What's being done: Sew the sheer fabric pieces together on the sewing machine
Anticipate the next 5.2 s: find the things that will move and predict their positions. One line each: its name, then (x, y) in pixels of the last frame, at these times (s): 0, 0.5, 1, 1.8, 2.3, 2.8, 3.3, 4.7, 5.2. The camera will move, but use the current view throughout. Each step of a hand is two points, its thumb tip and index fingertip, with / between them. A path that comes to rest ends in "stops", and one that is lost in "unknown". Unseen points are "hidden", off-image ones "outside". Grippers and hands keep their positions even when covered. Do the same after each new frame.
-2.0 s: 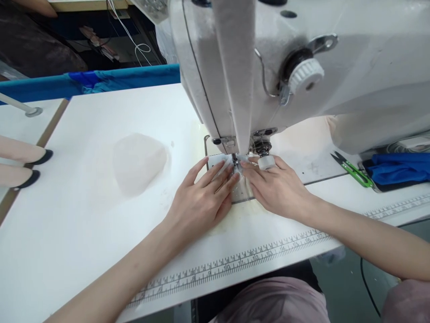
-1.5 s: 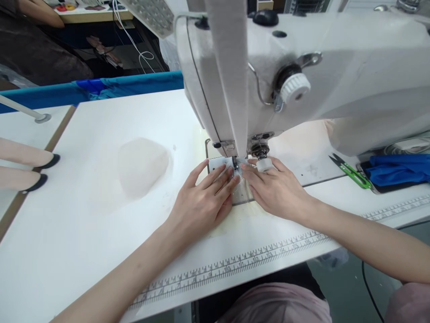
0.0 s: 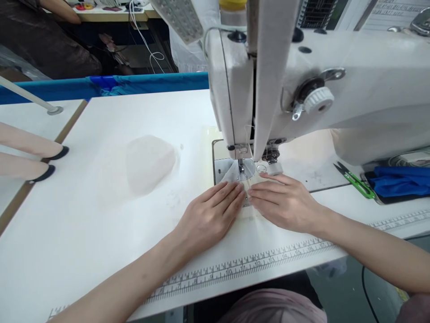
sheer pale pink fabric pieces: (243, 182) (243, 180) (242, 178) (242, 175) (242, 172) (241, 168) (238, 165) (234, 199) (231, 206)
left hand: (239, 207)/(248, 194) (238, 205)/(248, 192) (236, 201)/(246, 188) (240, 198)/(244, 181) (241, 198)/(243, 180) (242, 189)/(239, 168) (239, 185)/(234, 163) (220, 201)/(235, 194) (240, 204)/(236, 201)
right hand: (257, 199)/(252, 203) (257, 197)/(250, 200) (257, 193)/(249, 193) (253, 192)/(245, 187) (250, 191)/(246, 183) (249, 186)/(245, 173) (254, 185)/(248, 176) (247, 212)/(242, 194) (248, 203)/(247, 195)

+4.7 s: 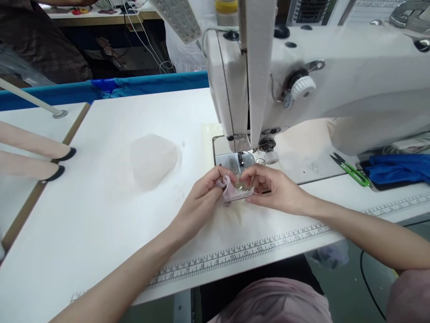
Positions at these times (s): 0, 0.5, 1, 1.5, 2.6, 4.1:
sheer pale pink fabric pieces: (235, 189) (232, 195) (231, 197) (230, 196) (233, 218) (244, 187)
left hand: (222, 191)/(235, 184) (241, 194)/(237, 191) (238, 193)/(245, 189) (237, 191)/(244, 190) (244, 201)/(251, 199) (247, 197)/(252, 181)
right hand: (247, 201)/(243, 185) (248, 192)/(247, 185) (252, 188)/(248, 190) (254, 188)/(246, 192) (255, 211)/(253, 212) (258, 178)/(245, 175)

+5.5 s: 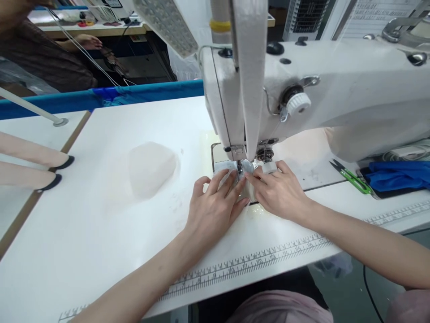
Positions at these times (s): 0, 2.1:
sheer pale pink fabric pieces: (242, 181) (240, 195)
left hand: (245, 195)/(247, 179) outside
right hand: (257, 184)/(248, 175) (258, 196)/(248, 190)

